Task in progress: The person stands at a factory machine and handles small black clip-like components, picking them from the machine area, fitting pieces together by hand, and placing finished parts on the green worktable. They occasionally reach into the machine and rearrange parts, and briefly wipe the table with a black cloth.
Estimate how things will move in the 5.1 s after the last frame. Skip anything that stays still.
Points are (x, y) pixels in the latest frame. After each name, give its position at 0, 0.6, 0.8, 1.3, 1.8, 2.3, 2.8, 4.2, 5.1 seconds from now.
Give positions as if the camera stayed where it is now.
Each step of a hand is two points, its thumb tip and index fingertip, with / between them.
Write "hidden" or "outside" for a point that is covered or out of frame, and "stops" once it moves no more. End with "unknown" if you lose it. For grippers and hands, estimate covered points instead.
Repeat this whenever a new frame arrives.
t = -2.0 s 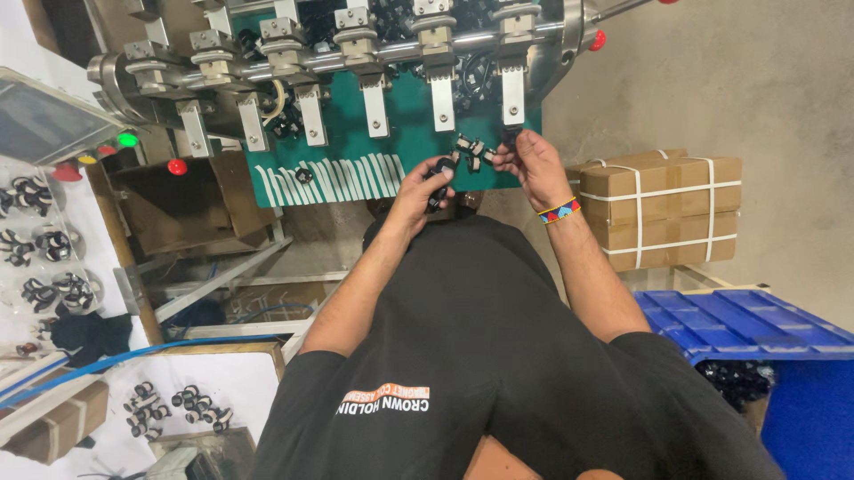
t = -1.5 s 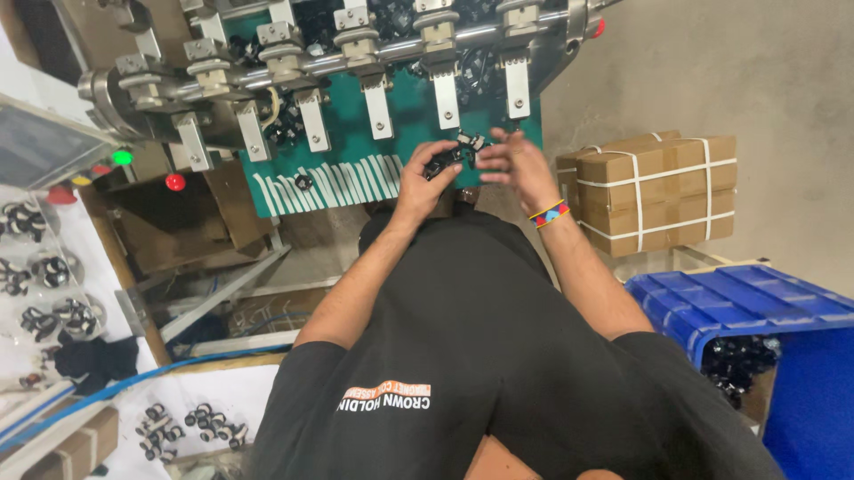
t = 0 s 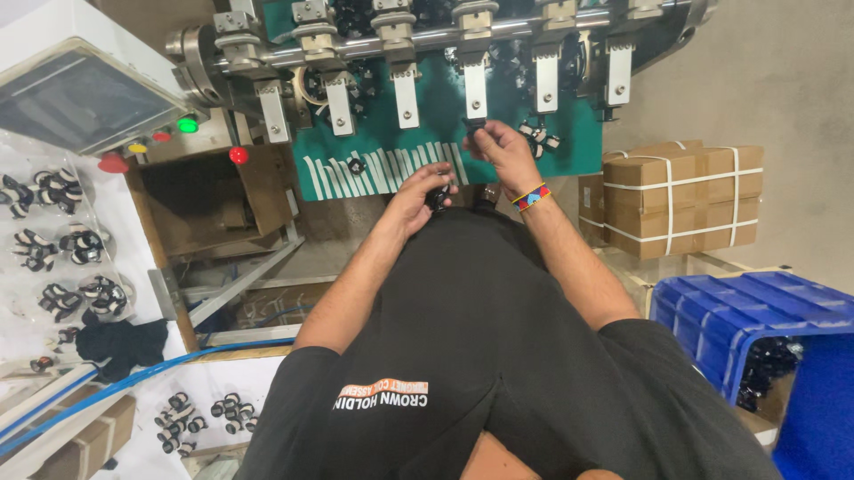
empty black bobbin: hidden (420, 168) (423, 175) (395, 168) (391, 168) (406, 140) stops
empty black bobbin: hidden hidden hidden hidden hidden (366, 184) (351, 171) (340, 142) (340, 142)
empty black bobbin: hidden hidden hidden hidden hidden (363, 202) (337, 183) (304, 178) (278, 149)
lever with red ball knob: (239, 155) (239, 155) (239, 155) (239, 155) (239, 155) (239, 155) (239, 155) (239, 155) (258, 154)
left hand: (446, 175)/(450, 164) (439, 175)/(437, 141) (430, 188)/(429, 135) (418, 181)/(415, 149) (413, 178)/(407, 154) (392, 181)/(394, 165) (382, 179)/(374, 156) (333, 186)/(316, 152) (244, 143)/(266, 141)
right hand: (481, 134)/(473, 131) (441, 169)/(437, 170) (426, 184)/(431, 172) (422, 175)/(423, 166) (420, 174)/(419, 163) (436, 142)/(432, 139) (426, 157)/(422, 153) (343, 183)/(344, 173) (363, 215)/(358, 192)

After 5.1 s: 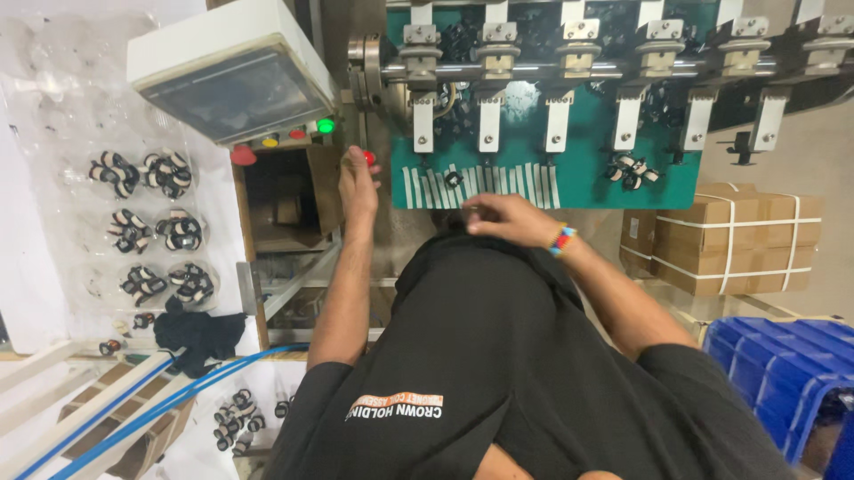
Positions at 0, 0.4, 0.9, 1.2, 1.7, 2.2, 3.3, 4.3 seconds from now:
copper-wound black bobbin: (452, 179) (452, 179) (452, 179) (452, 179) (452, 179) (452, 179) (452, 179) (525, 187)
rotating steel shaft with bobbin holders: (618, 69) (618, 69) (618, 69) (606, 73) (591, 77) (610, 63) (572, 73) (572, 73)
lever with red ball knob: (367, 159) (359, 138) (356, 148) (355, 150) (367, 147) (365, 156) stops
left hand: (354, 146)/(365, 145) (353, 112)/(368, 134) (338, 117)/(364, 139) (339, 122)/(363, 141) (342, 116)/(369, 129) (297, 125)/(332, 124) (448, 178)/(425, 166) (509, 192)/(507, 182)
right hand: (471, 229)/(463, 205) (853, 65)/outside (811, 98)/(823, 93) unknown

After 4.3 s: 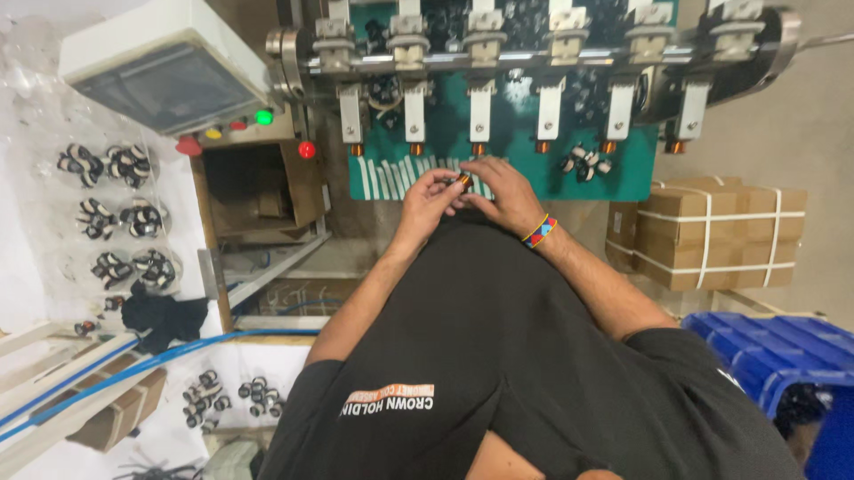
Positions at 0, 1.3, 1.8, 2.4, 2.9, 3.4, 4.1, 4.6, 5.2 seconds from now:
copper-wound black bobbin: (462, 180) (389, 193) (381, 187) (412, 192) (424, 196) (411, 196) (412, 197) (416, 199) (409, 194)
left hand: (457, 185)/(457, 176) (379, 194)/(391, 184) (368, 187)/(384, 172) (408, 197)/(416, 177) (424, 205)/(428, 185) (406, 200)/(409, 186) (405, 200)/(410, 187) (415, 207)/(412, 187) (404, 198)/(410, 187)
right hand: (466, 199)/(465, 170) (421, 218)/(424, 214) (419, 235)/(423, 231) (422, 235)/(424, 230) (419, 239)/(418, 228) (419, 241)/(422, 236) (422, 245)/(425, 240) (420, 242)/(422, 236) (415, 233)/(416, 223)

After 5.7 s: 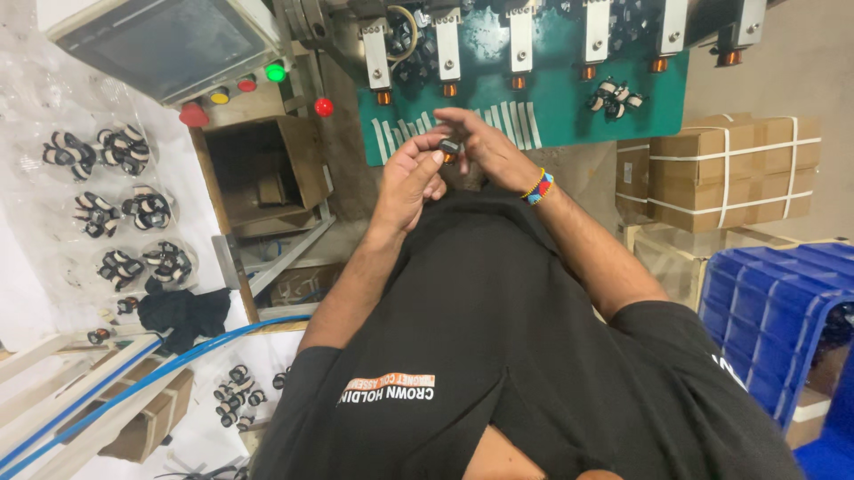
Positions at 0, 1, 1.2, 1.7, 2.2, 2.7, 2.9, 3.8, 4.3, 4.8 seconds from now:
copper-wound black bobbin: (448, 151) (466, 154) stops
left hand: (436, 153)/(440, 141) (452, 173)/(449, 150) (452, 176)/(450, 168) (453, 152)/(450, 156) (452, 152)/(451, 158) (452, 149)/(448, 153) (451, 150)/(448, 153) (440, 146)/(436, 150) (452, 159)/(453, 160) (448, 154)/(460, 152)
right hand: (472, 143)/(445, 111) (463, 170)/(464, 141) (465, 166)/(465, 140) (460, 167)/(466, 143) (463, 165)/(466, 140) (463, 165)/(469, 140) (463, 164)/(469, 140) (461, 169)/(465, 145) stops

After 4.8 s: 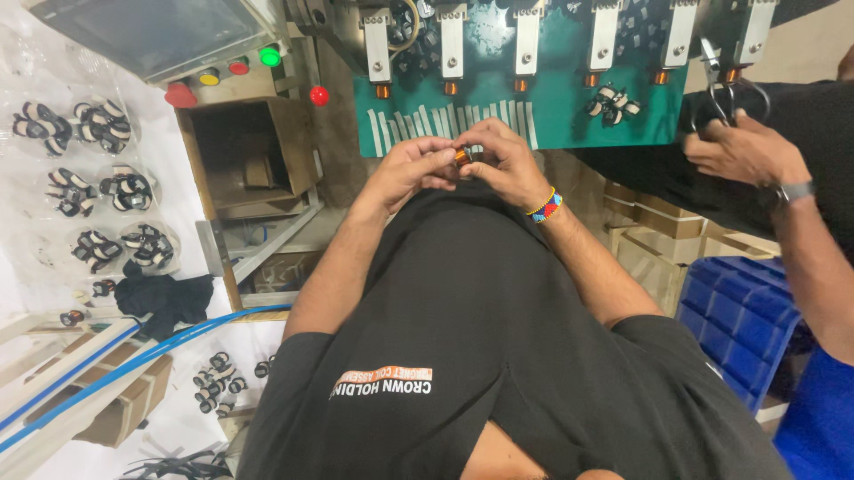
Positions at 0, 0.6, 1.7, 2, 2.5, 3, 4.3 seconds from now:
copper-wound black bobbin: (466, 156) (430, 129) (455, 185) (453, 180) (458, 162) (457, 155) (470, 128)
left hand: (446, 152)/(458, 150) (434, 139)/(430, 118) (449, 186)/(454, 171) (451, 182)/(459, 169) (448, 165)/(451, 148) (455, 163)/(461, 149) (462, 141)/(464, 122)
right hand: (464, 168)/(459, 145) (469, 169)/(471, 164) (466, 158)/(468, 158) (469, 165)/(468, 172) (470, 159)/(472, 163) (475, 171)/(473, 177) (461, 172)/(462, 169)

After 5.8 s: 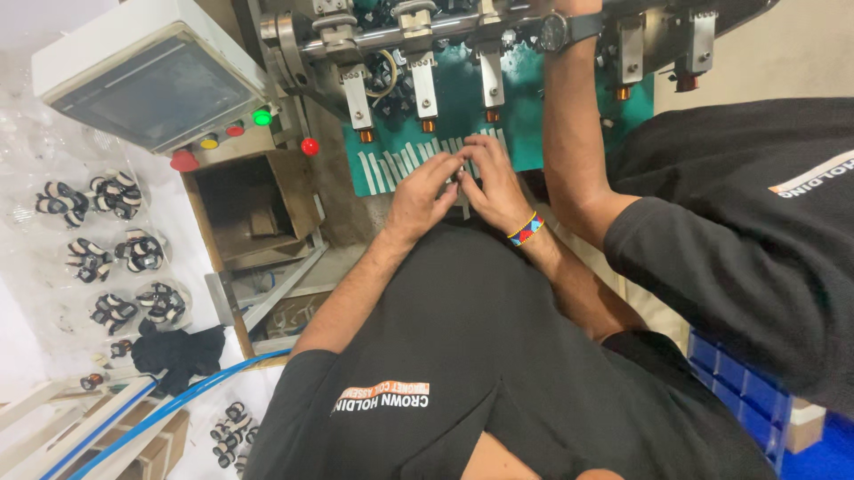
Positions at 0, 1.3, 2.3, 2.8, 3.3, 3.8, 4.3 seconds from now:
copper-wound black bobbin: (460, 173) (443, 182) (443, 187) hidden hidden hidden hidden
white tape strip: (464, 197) (447, 176) (447, 188) hidden hidden hidden hidden
left hand: (455, 186)/(458, 162) (443, 202)/(435, 149) (447, 194)/(448, 186) (435, 199)/(426, 182) (437, 203)/(429, 190) (443, 170)/(441, 165) (413, 167)/(414, 163)
right hand: (462, 176)/(463, 156) (450, 184)/(450, 173) (452, 195)/(446, 180) (461, 198)/(459, 186) (450, 179)/(449, 170) (374, 70)/(373, 61) (303, 31)/(303, 25)

